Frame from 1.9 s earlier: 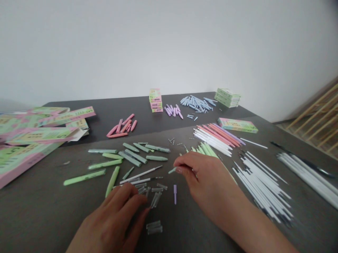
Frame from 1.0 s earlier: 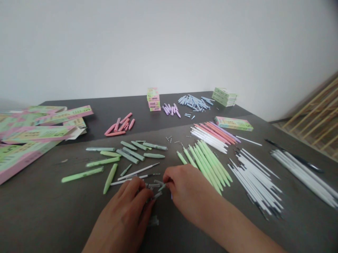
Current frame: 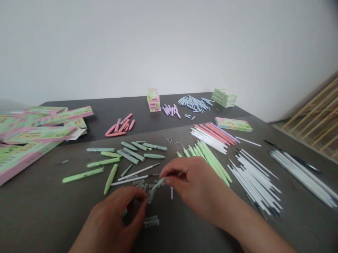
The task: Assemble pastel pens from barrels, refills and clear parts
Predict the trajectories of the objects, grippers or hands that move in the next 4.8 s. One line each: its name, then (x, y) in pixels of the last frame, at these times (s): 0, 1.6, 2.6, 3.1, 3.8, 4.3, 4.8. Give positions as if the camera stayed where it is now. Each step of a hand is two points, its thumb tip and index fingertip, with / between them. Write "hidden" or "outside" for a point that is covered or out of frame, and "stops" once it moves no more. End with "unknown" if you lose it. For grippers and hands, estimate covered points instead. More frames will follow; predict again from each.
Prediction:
small gray-green pen plunger: (159, 183) (175, 164) (172, 159) (169, 161) (175, 165) (177, 166) (171, 173)
left hand: (147, 203)/(145, 200) (142, 212)/(145, 220) (96, 200)/(119, 175) (96, 212)/(132, 179) unknown
right hand: (167, 179)/(160, 183) (182, 162)/(177, 166) (183, 160)/(176, 159) (181, 161)/(174, 161) (184, 164)/(176, 169) (183, 159)/(179, 166) (175, 164)/(171, 171)

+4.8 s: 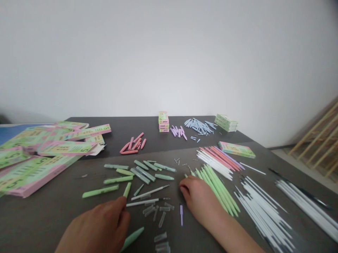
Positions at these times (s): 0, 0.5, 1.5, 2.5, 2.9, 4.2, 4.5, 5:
small light green pen plunger: (157, 168) (157, 168) hidden (169, 209) (171, 207) (166, 219) stops
small clear pen part: hidden hidden hidden (158, 214) (159, 213) (160, 225) hidden hidden
left hand: (121, 207)/(123, 222) (121, 207)/(125, 220) (149, 244)/(163, 242) (156, 220)/(157, 225) (156, 223)/(157, 226) (157, 232)/(162, 236) (158, 234)/(163, 234) (156, 233)/(162, 239)
right hand: (185, 187)/(182, 193) (167, 173)/(164, 173) (169, 173)/(166, 174) (175, 210)/(171, 206) (177, 209)/(173, 204) (171, 218)/(164, 219) (169, 219)/(165, 225) (163, 221)/(163, 235)

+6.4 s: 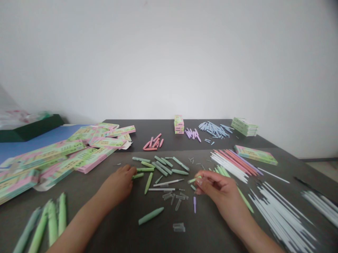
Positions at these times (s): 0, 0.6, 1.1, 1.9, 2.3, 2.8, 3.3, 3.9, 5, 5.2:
small light green pen plunger: (195, 179) (194, 189) (194, 188) (199, 185) (196, 187) hidden hidden hidden hidden hidden
small clear pen part: (190, 182) (187, 192) (187, 191) (191, 186) hidden hidden hidden hidden hidden hidden
light green upper pen barrel with clip: (135, 176) (169, 204) (176, 210) (174, 188) (177, 186) (179, 188) (191, 192) (191, 192) (191, 192) (179, 202)
left hand: (130, 180)/(137, 178) (170, 210)/(169, 209) (180, 210)/(180, 199) (176, 189)/(172, 185) (180, 191)/(175, 185) (183, 195)/(180, 187) (170, 183)/(176, 190) (174, 207)/(178, 197) (181, 214)/(181, 194) (183, 210)/(186, 188)
right hand: (197, 180)/(194, 181) (196, 191)/(193, 193) (197, 190)/(194, 192) (202, 190)/(198, 191) (200, 193)/(193, 190) (197, 202)/(189, 179) (203, 183)/(198, 178) (204, 190)/(198, 184) (201, 193)/(194, 186) (189, 203)/(183, 193)

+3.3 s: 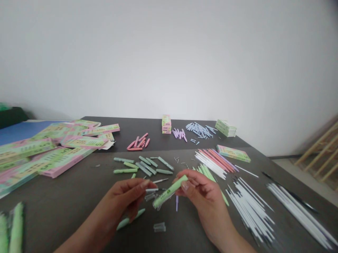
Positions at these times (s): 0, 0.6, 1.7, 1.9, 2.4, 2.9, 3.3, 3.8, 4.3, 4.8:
light green upper pen barrel with clip: (171, 192) (171, 192) (170, 192) (159, 203) (137, 174) (138, 174) (137, 176) (139, 180) (140, 181) (151, 198)
white pen refill: (157, 181) (157, 181) (157, 181) (157, 181) (157, 181) (153, 181) (168, 168) (166, 172) (167, 172) (168, 188)
left hand: (151, 184)/(157, 190) (154, 209)/(159, 198) (161, 215)/(163, 194) (163, 210)/(168, 188) (148, 178)/(146, 177) (146, 181)/(144, 179) (144, 180)/(144, 179) (147, 182)/(146, 182) (146, 184)/(147, 182) (155, 201)/(166, 194)
right hand: (183, 182)/(179, 177) (183, 189)/(178, 183) (180, 192)/(174, 186) (169, 203)/(162, 194) (169, 182)/(164, 179) (171, 178)/(167, 181) (185, 171)/(183, 174) (186, 174)/(183, 177) (189, 173)/(184, 178) (176, 184)/(174, 187)

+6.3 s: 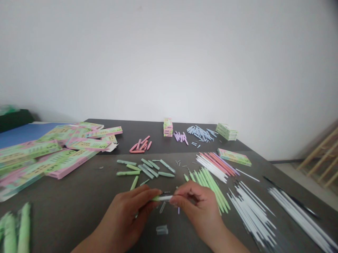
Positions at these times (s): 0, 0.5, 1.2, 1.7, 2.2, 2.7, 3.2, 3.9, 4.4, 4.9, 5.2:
light green upper pen barrel with clip: (152, 200) (148, 198) (107, 171) (103, 177) (134, 189) (145, 195) (147, 196) (146, 195) (148, 196) (146, 193) (147, 196)
white pen refill: (166, 198) (161, 192) (107, 149) (100, 150) (139, 176) (157, 184) hidden hidden hidden hidden hidden
light green tapered lower pen barrel: (134, 183) (134, 183) (134, 183) (125, 196) (171, 164) (178, 173) (166, 188) (162, 191) (164, 194) (162, 188) (162, 193)
left hand: (157, 204)/(166, 199) (156, 195)/(158, 204) (113, 158)/(117, 160) (111, 159)/(116, 162) (141, 179)/(145, 189) (157, 189)/(156, 202) (153, 198)/(154, 197) (154, 198)/(156, 199) (154, 201)/(157, 200) (152, 196)/(152, 201) (150, 200)/(151, 206)
right hand: (172, 198)/(176, 202) (170, 199)/(170, 184) (151, 188)/(145, 187) (128, 196)/(126, 199) (180, 163)/(180, 155) (188, 172)/(185, 166) (177, 186)/(171, 180) (169, 190)/(165, 189) (169, 185)/(169, 197) (169, 187)/(168, 193) (168, 188)/(166, 197)

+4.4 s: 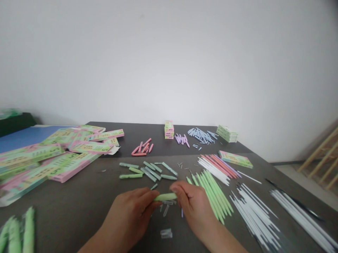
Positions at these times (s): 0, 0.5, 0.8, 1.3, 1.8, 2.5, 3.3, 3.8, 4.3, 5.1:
light green upper pen barrel with clip: (152, 199) (150, 196) (151, 199) (150, 196) (153, 188) (152, 187) (153, 186) (153, 191) stops
light green tapered lower pen barrel: (168, 197) (166, 191) (166, 195) (169, 189) (172, 188) (171, 188) (174, 185) (170, 188) stops
left hand: (159, 203)/(161, 203) (156, 199)/(156, 204) (154, 203)/(155, 209) (154, 198)/(157, 190) (146, 190)/(151, 191) (141, 191)/(151, 184) (148, 192)/(154, 180) (153, 193)/(151, 204) (155, 196)/(154, 203) (153, 195)/(151, 204)
right hand: (173, 187)/(173, 200) (173, 189)/(171, 196) (172, 190)/(170, 200) (174, 191)/(169, 187) (177, 182)/(178, 201) (176, 183)/(180, 200) (180, 174)/(184, 200) (174, 188)/(172, 193) (172, 193)/(169, 181) (173, 194)/(169, 190)

